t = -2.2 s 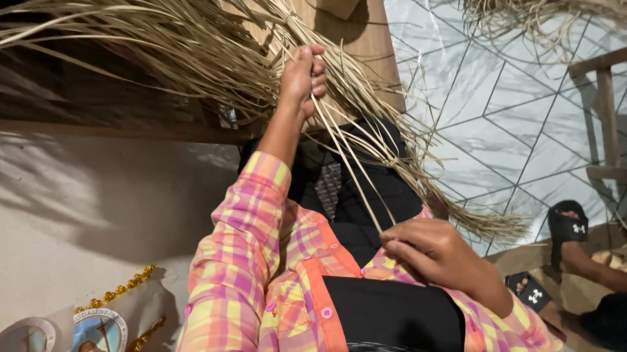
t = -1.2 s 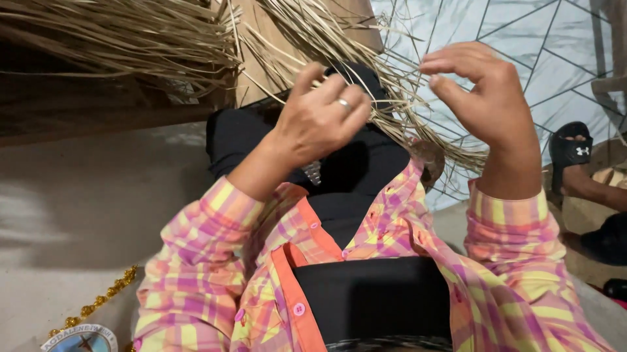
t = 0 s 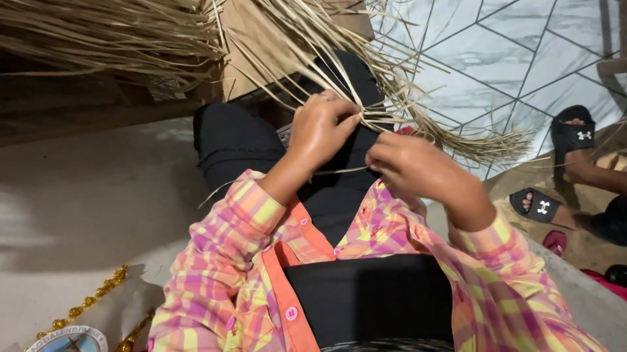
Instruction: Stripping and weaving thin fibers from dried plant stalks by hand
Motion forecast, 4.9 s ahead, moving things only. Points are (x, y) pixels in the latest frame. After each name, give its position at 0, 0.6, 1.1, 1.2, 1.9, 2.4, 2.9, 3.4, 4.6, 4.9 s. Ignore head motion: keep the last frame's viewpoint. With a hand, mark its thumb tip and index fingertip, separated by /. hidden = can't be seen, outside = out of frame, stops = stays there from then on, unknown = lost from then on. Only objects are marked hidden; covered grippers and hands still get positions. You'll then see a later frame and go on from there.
woven bunch of dried fibers: (362, 115) (351, 126) (349, 127) (350, 127) (361, 129) (359, 125) (352, 118) (359, 122) (363, 124) (366, 124)
single thin dried fiber strip: (343, 170) (340, 144) hidden hidden hidden hidden hidden hidden hidden hidden
left hand: (358, 120)/(356, 115) (347, 125)/(345, 122) (347, 130)/(346, 126) (344, 132)/(347, 127) (354, 136)/(358, 130) (356, 132)/(353, 126) (354, 128)/(351, 125) (358, 127)/(353, 123) (356, 126)/(356, 121) (362, 125)/(362, 121)
right hand: (373, 165)/(374, 161) (354, 136)/(360, 130) (348, 121)/(351, 115) (350, 123)/(352, 117) (362, 130)/(366, 127) (367, 118)/(364, 120) (348, 121)/(353, 115) (363, 129)/(366, 127) (361, 126)/(375, 128) (367, 132)/(377, 131)

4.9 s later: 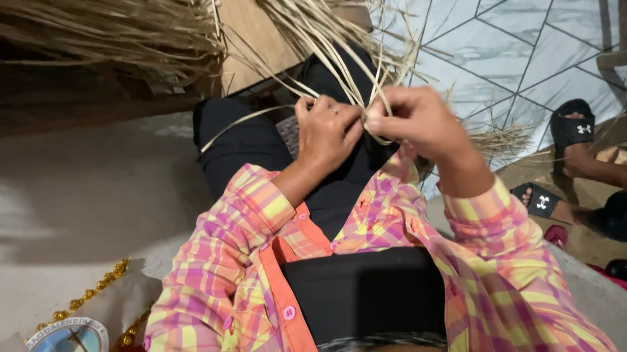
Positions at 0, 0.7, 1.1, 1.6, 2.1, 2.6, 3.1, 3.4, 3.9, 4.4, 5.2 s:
left hand: (361, 118)/(361, 113) (360, 117)/(357, 117) (360, 116)/(357, 117) (363, 117)/(351, 111) (362, 123)/(356, 109) (357, 120)/(350, 106) (357, 119)/(354, 109) (357, 120)/(356, 110) (359, 120)/(359, 110) (360, 117)/(357, 125) (354, 120)/(355, 121)
right hand: (366, 124)/(376, 122) (365, 130)/(370, 130) (416, 57)/(407, 60) (362, 116)/(362, 109) (360, 114)/(358, 103) (360, 114)/(361, 108) (359, 138)/(361, 136) (394, 107)/(393, 109) (369, 133)/(380, 133) (364, 99)/(369, 100) (368, 120)/(371, 115)

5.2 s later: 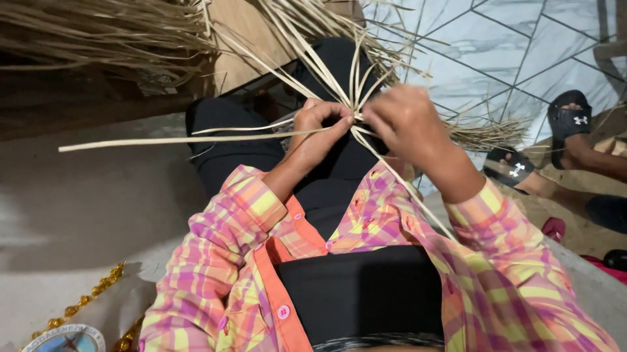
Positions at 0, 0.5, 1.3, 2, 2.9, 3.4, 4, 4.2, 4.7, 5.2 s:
woven bunch of dried fibers: (355, 117) (355, 118) (356, 119) (374, 80) (357, 120) (350, 115) stops
left hand: (349, 118)/(351, 119) (354, 121)/(350, 114) (356, 123)/(344, 118) (303, 92)/(306, 103) (258, 49)/(227, 34) (345, 119)/(338, 114) (342, 114)/(337, 111) (344, 114)/(338, 110) (347, 119)/(341, 116) (344, 115)/(340, 116)
right hand: (364, 118)/(366, 114) (364, 131)/(365, 127) (358, 131)/(363, 131) (372, 94)/(386, 105) (355, 136)/(371, 154) (348, 129)/(361, 146) (393, 147)/(398, 145) (418, 152)/(425, 128) (358, 116)/(353, 111) (369, 101)/(366, 93)

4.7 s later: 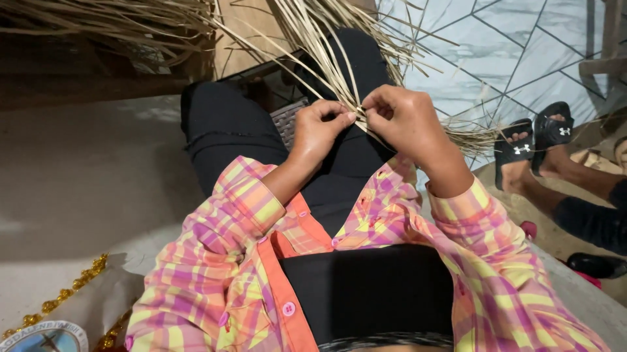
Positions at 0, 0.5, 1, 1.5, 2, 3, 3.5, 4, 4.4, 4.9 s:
left hand: (356, 116)/(349, 112) (353, 112)/(348, 112) (349, 105)/(347, 111) (355, 112)/(351, 114) (353, 107)/(351, 113) (362, 125)/(355, 121) (360, 124)/(353, 121) (364, 127)/(356, 123) (359, 121)/(356, 120) (359, 120)/(354, 120)
right hand: (369, 113)/(365, 108) (382, 99)/(381, 91) (384, 109)/(370, 108) (361, 115)/(357, 110) (361, 106)/(360, 105) (366, 118)/(363, 112) (361, 121)/(363, 115) (364, 116)/(363, 106) (372, 125)/(377, 118) (365, 132)/(370, 131)

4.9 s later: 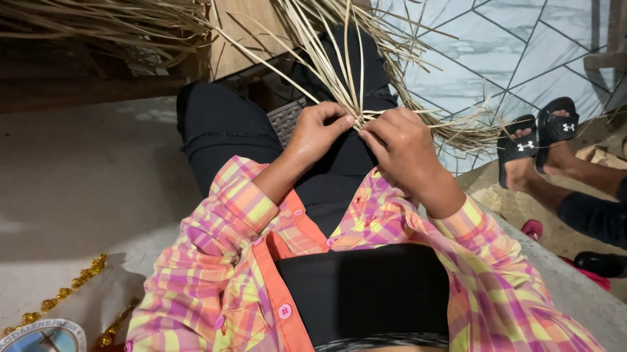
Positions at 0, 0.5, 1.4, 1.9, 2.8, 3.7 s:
single thin dried fiber strip: hidden (414, 39) (395, 106) (485, 182) (373, 172) (348, 201)
left hand: (355, 118)/(351, 118) (356, 120)/(345, 127) (330, 107)/(324, 108) (396, 194)/(406, 183) (359, 132)/(385, 126) outside
right hand: (361, 130)/(366, 129) (414, 41)/(414, 42) (433, 77)/(436, 77) (511, 114)/(501, 112) (356, 194)/(346, 184) (347, 227)/(349, 211)

